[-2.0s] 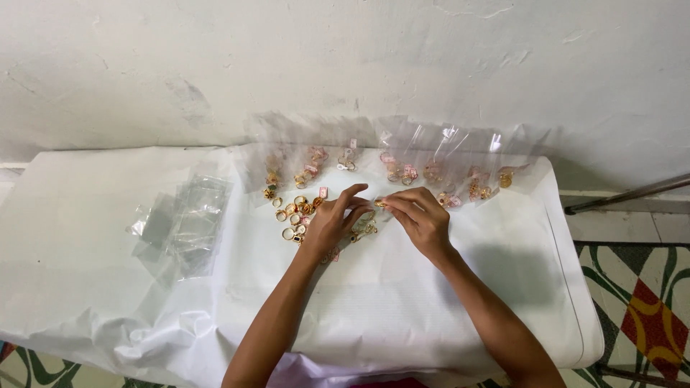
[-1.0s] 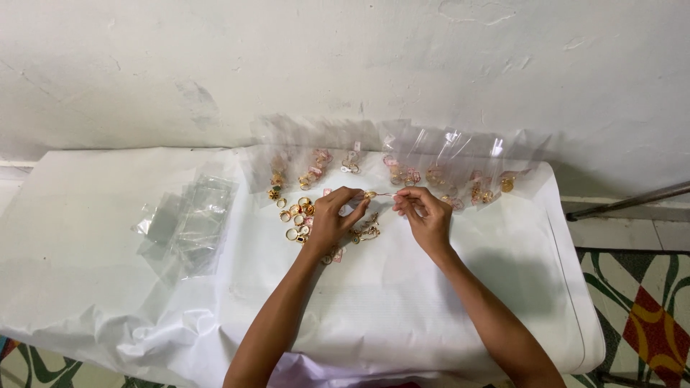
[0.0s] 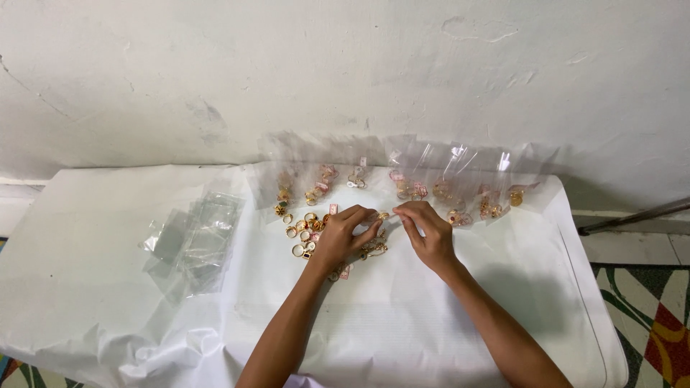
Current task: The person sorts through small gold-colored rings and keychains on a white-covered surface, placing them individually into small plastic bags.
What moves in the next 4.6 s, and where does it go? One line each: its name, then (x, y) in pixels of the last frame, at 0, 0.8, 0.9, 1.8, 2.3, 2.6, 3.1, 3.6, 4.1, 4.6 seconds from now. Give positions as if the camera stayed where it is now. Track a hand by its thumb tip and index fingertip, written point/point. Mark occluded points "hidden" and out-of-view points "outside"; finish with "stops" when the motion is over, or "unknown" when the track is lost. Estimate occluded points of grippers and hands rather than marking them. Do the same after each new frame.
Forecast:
gold ring with pink tag: (383, 216) (379, 219) (379, 221) (379, 227) (378, 225) (381, 218) (384, 217) (358, 186) stops
small clear plastic bag: (374, 232) (377, 234) (376, 234) (378, 235) (382, 227) (381, 225) (376, 220) (359, 175) (355, 171) (355, 171)
left hand: (380, 222)/(377, 217) (383, 224)/(380, 218) (384, 227)/(383, 219) (384, 228)/(385, 217) (383, 231)/(381, 207) (379, 220)/(374, 201) (340, 194)/(330, 186) (224, 198)/(206, 196) (240, 218)/(224, 197) (238, 210)/(235, 199)
right hand: (404, 213)/(395, 211) (392, 227)/(390, 219) (389, 230)/(389, 225) (387, 229)/(384, 224) (399, 219)/(395, 212) (389, 224)/(397, 201) (393, 215)/(389, 212) (369, 185)/(367, 178) (377, 226)/(369, 222) (377, 224)/(372, 224)

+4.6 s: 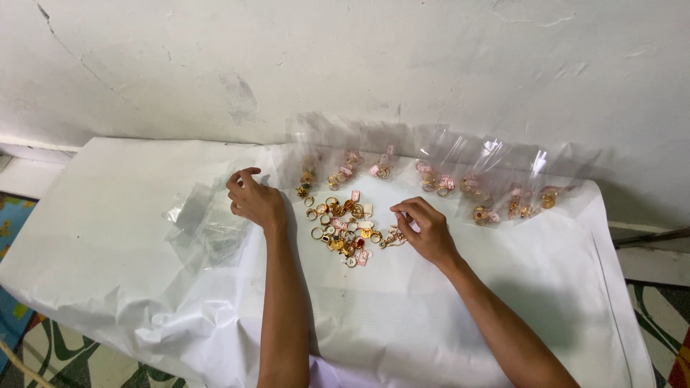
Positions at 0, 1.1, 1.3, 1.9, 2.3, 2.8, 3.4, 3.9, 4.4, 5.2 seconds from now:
gold ring with red stone: hidden hidden hidden hidden hidden (366, 242) (365, 243) (401, 218) (403, 209) (408, 208)
small clear plastic bag: hidden hidden hidden (229, 201) (228, 204) (225, 209) (280, 186) (342, 190) (363, 206) (392, 220)
left hand: (259, 189)/(257, 177) (250, 174)/(236, 156) (247, 172)/(246, 166) (220, 190)/(218, 181) (206, 203)/(212, 198) (207, 210)/(212, 204) (290, 176)/(258, 184) (343, 181)/(317, 157) (361, 190)/(358, 174) (402, 215)/(401, 207)
right hand: (399, 214)/(393, 213) (394, 220)/(392, 219) (393, 220)/(390, 218) (391, 222)/(390, 220) (384, 233)/(381, 226) (369, 247)/(367, 242) (371, 248)/(367, 243) (401, 220)/(398, 211) (406, 213)/(406, 201) (412, 211)/(416, 205)

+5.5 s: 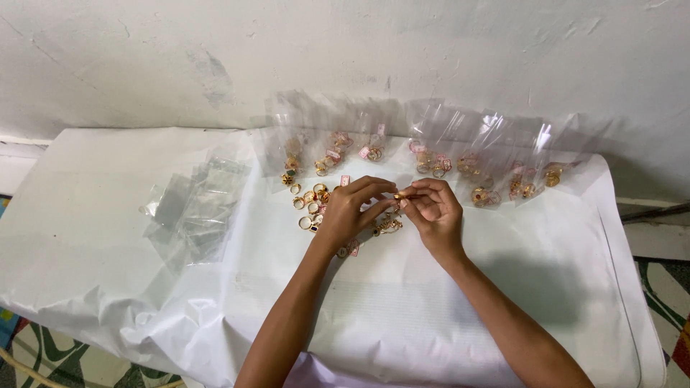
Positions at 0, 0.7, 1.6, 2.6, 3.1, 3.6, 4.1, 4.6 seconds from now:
small clear plastic bag: (385, 209) (384, 210) (381, 209) (380, 220) (380, 221) (383, 219) (383, 229) (385, 221)
left hand: (396, 202)/(395, 193) (395, 200)/(399, 193) (388, 193)/(386, 183) (388, 205)/(386, 178) (387, 204)/(384, 179) (395, 205)/(395, 198) (392, 197)/(395, 199) (386, 197)/(389, 197)
right hand: (402, 201)/(413, 187) (399, 202)/(402, 199) (410, 192)/(409, 190) (405, 194)/(403, 191) (406, 196)/(403, 192) (404, 195)/(399, 190) (407, 195)/(398, 196) (401, 200)/(391, 203)

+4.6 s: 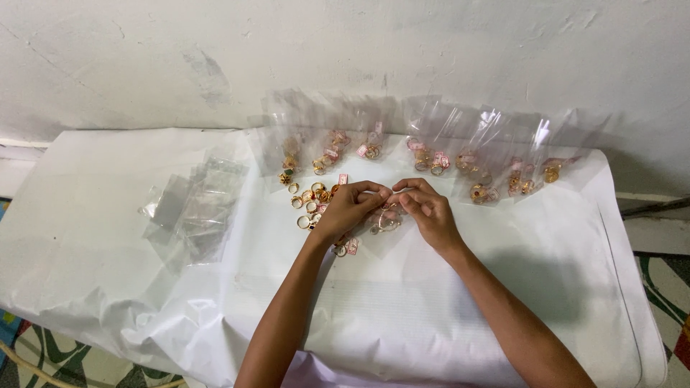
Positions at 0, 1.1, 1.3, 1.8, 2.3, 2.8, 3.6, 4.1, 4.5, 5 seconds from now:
gold ring with red stone: (389, 203) (383, 199) hidden hidden hidden (283, 169) (282, 174) (285, 178) stops
small clear plastic bag: (384, 219) (384, 198) (343, 172) (269, 149) (261, 146) (275, 147) (281, 148) stops
pile of gold rings with tags: (318, 207) (318, 207) (318, 207) (318, 207) (318, 207) (318, 207) (318, 207) (318, 207) (318, 207) (350, 227)
left hand: (385, 194)/(387, 195) (385, 196)/(388, 183) (353, 167)/(354, 163) (266, 171)/(244, 151) (268, 167)/(237, 145) (281, 172)/(250, 145) (294, 196)/(280, 173) (289, 181)/(277, 168) (328, 179)/(325, 179) (355, 222)/(356, 214)
right hand: (400, 197)/(389, 200) (410, 191)/(405, 187) (409, 194)/(406, 183) (408, 193)/(402, 186) (407, 194)/(400, 186) (405, 193)/(399, 186) (404, 194)/(398, 187) (402, 195)/(396, 188) (397, 197)/(391, 193) (395, 199)/(391, 197)

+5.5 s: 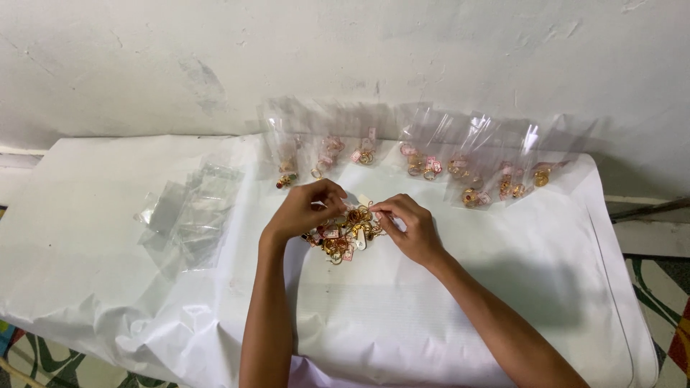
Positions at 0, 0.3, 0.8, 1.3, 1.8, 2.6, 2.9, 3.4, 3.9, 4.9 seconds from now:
pile of gold rings with tags: (345, 230) (349, 230) (337, 230) (356, 244) (346, 251) stops
small clear plastic bag: hidden hidden hidden hidden hidden (220, 182) (227, 179) (281, 187) (329, 191) (321, 188)
left hand: (344, 211)/(345, 199) (341, 222)/(348, 213) (308, 220)/(307, 202) (365, 241)/(366, 226) (257, 178)/(254, 168) (259, 188)/(240, 184) (223, 187)/(215, 174) (273, 155)/(258, 162) (323, 170)/(309, 163) (309, 166)/(308, 163)
right hand: (378, 214)/(373, 212) (378, 214)/(373, 214) (343, 263)/(351, 205) (355, 268)/(359, 204) (359, 280)/(349, 248) (368, 233)/(362, 220) (368, 232)/(362, 221) (372, 234)/(362, 225) (357, 253)/(355, 247) (394, 215)/(390, 228)

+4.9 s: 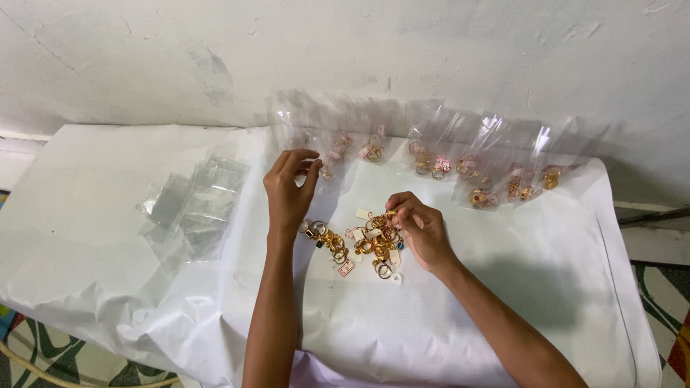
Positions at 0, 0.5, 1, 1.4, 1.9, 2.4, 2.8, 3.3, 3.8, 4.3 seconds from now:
gold ring with dark stone: (390, 214) (388, 204) (404, 192) (411, 194) (400, 198) (395, 198) (388, 187) (391, 191) (393, 195) (392, 213)
small clear plastic bag: (329, 183) (347, 186) (367, 191) (377, 210) (380, 216) (380, 215) (380, 208) (380, 210) (383, 213) (391, 211)
left hand: (317, 161)/(316, 157) (351, 175)/(349, 169) (358, 182)/(345, 159) (380, 202)/(378, 176) (386, 208)/(390, 184) (395, 204)/(394, 197) (387, 193)/(384, 189) (386, 196)/(384, 191) (391, 201)/(390, 194) (399, 219)/(399, 187)
right hand: (401, 213)/(396, 225) (391, 214)/(389, 211) (411, 194)/(407, 183) (416, 194)/(415, 188) (406, 198)/(403, 194) (409, 198)/(404, 190) (420, 190)/(413, 184) (415, 193)/(407, 193) (401, 203)/(402, 193) (411, 198)/(411, 193)

